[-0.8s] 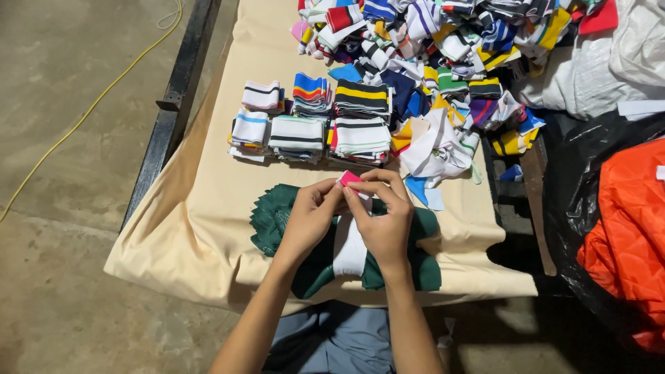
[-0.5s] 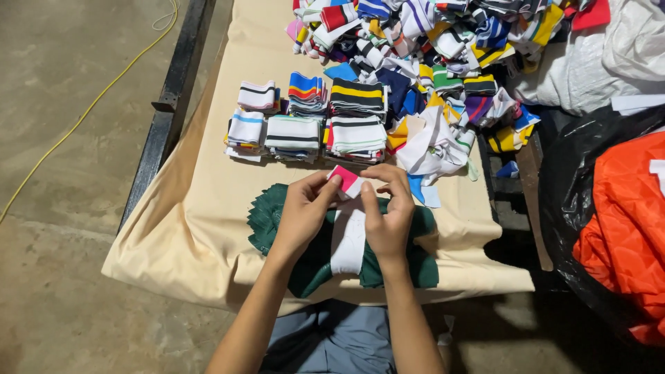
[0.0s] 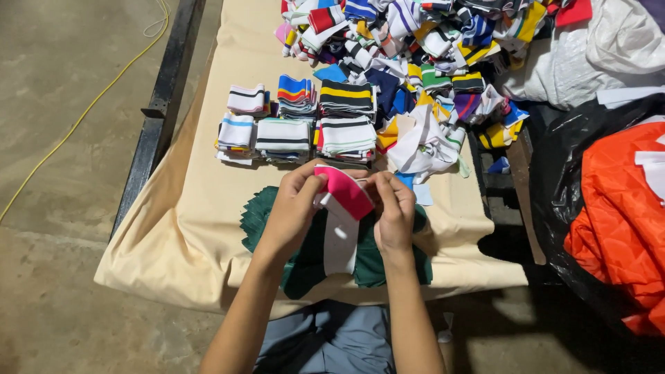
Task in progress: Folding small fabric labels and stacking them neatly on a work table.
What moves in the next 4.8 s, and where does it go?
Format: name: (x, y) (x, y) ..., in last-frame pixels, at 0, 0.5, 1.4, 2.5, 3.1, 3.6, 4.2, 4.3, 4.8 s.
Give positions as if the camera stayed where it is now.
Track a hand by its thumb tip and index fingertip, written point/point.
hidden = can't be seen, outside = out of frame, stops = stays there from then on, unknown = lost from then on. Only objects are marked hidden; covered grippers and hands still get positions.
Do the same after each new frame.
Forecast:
pink and white fabric label: (344, 192) (339, 179) (361, 176) (356, 173) (351, 176) (344, 177) (314, 179) (307, 173) (252, 121)
left hand: (336, 177)/(352, 190) (331, 155)/(350, 154) (355, 180)/(362, 176) (346, 179)/(353, 166) (337, 173)/(344, 162) (323, 174)/(328, 163) (297, 182)/(293, 178) (291, 178)/(294, 172) (245, 131)/(244, 127)
right hand: (380, 175)/(367, 183) (353, 197)/(347, 185) (362, 176)/(372, 178) (349, 178)/(356, 178) (363, 184)/(353, 176) (350, 179)/(355, 175) (327, 179)/(332, 175) (320, 174)/(314, 170) (267, 112)/(257, 109)

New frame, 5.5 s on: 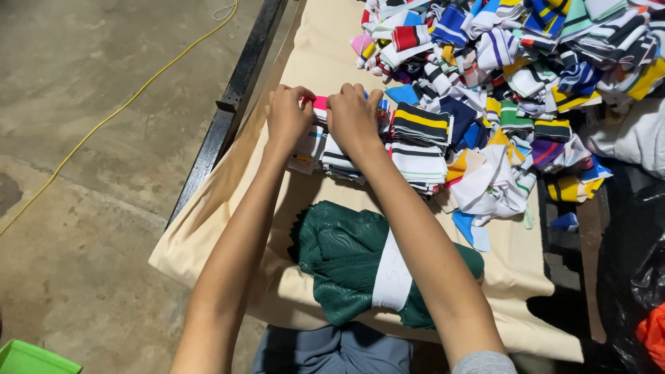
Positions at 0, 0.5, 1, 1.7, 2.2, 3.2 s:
crumpled white fabric piece: (488, 183) (488, 183) (504, 174) (491, 172) (490, 170) (489, 182)
left hand: (309, 103)/(313, 100) (324, 103)/(320, 95) (512, 210)/(502, 205) (490, 200)/(487, 167) (485, 192)/(490, 180) (497, 172)/(501, 164)
right hand: (333, 109)/(330, 110) (336, 108)/(343, 106) (514, 210)/(509, 206) (511, 186)/(509, 173) (523, 181)/(524, 176) (539, 186)/(527, 171)

